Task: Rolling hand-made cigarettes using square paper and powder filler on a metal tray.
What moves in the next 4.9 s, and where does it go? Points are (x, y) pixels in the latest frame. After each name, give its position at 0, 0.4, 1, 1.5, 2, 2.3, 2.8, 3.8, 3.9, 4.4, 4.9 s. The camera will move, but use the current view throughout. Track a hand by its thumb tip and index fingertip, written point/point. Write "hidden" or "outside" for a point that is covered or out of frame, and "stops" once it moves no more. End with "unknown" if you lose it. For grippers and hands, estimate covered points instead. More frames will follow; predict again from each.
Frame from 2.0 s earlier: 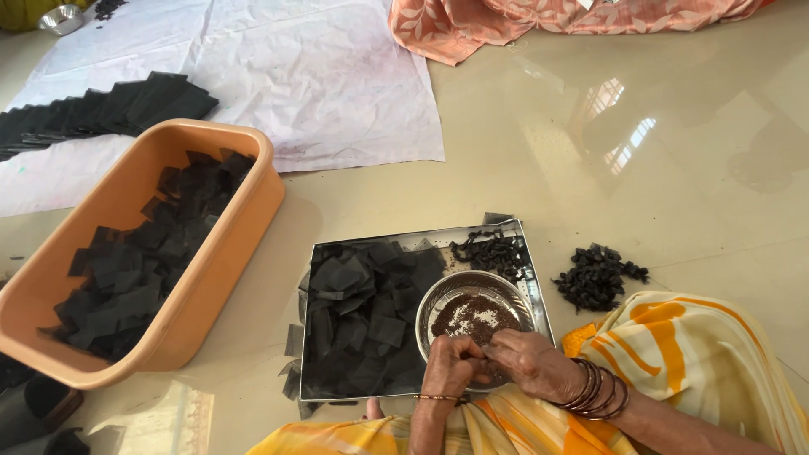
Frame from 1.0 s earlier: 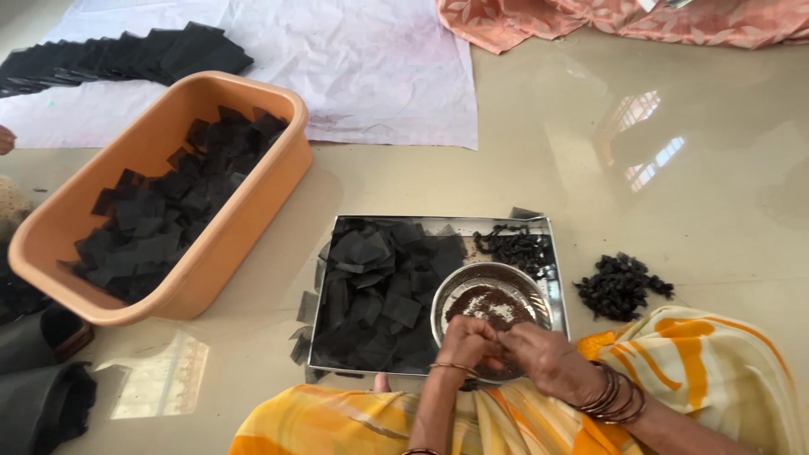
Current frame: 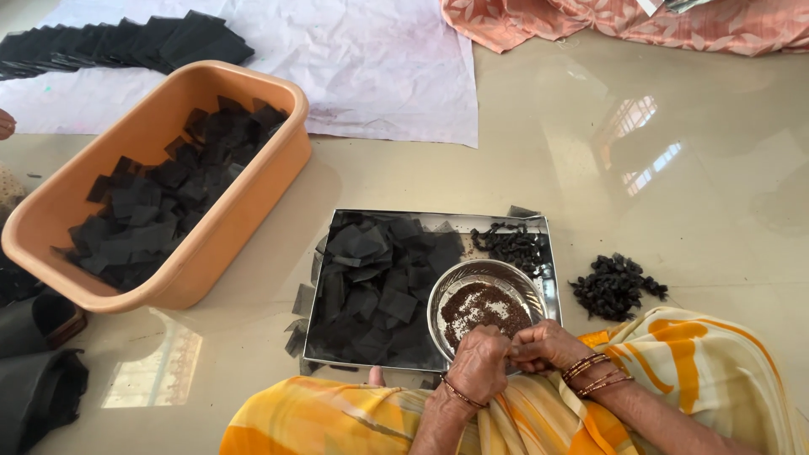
small twisted black wrapper: (509, 346) (505, 335) (499, 342) (501, 340) (504, 343) (496, 335) (498, 311) hidden hidden hidden hidden
thin black square wrapper: hidden hidden hidden hidden hidden hidden hidden hidden (386, 279) (376, 277) (409, 288)
left hand: (500, 351)/(514, 354) (494, 340)/(500, 338) (496, 346)/(500, 345) (498, 341)/(497, 336) (496, 340)/(497, 338) (493, 338)/(492, 334) (480, 322)/(489, 314) (392, 281)/(387, 282) (390, 275)/(389, 274) (365, 279)/(357, 259) (410, 282)/(409, 278)
right hand: (512, 353)/(520, 360) (509, 337)/(512, 335) (515, 358)/(500, 334) (502, 335)/(507, 337) (504, 335)/(507, 340) (498, 324)/(499, 333) (492, 309)/(499, 318) (479, 295)/(489, 296) (477, 342)/(483, 323) (486, 330)/(482, 329) (433, 319)/(434, 265)

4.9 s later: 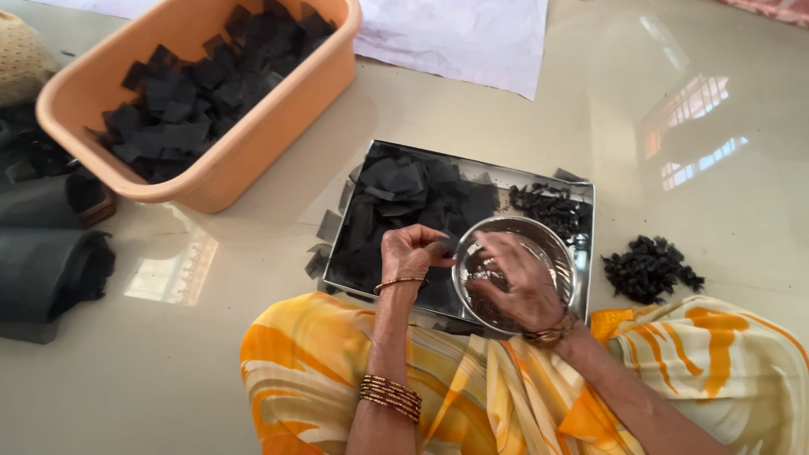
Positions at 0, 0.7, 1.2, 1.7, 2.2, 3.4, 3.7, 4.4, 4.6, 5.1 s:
thin black square wrapper: (444, 248) (487, 260) (487, 263) (490, 274) (482, 276) (502, 283) (495, 287) stops
left hand: (446, 242)/(445, 237) (477, 254)/(472, 259) (472, 255)/(453, 258) (477, 259)/(474, 259) (469, 264)/(469, 259) (488, 283)/(487, 278) (482, 279)/(482, 278) (485, 275)/(484, 278) (481, 275)/(485, 278) (488, 275)/(485, 282)
right hand: (468, 283)/(481, 229) (491, 266)/(489, 253) (505, 258)/(501, 258) (497, 265)/(495, 269) (500, 313)/(491, 304) (518, 271)/(516, 282) (510, 284)/(508, 285) (507, 283)/(507, 285) stops

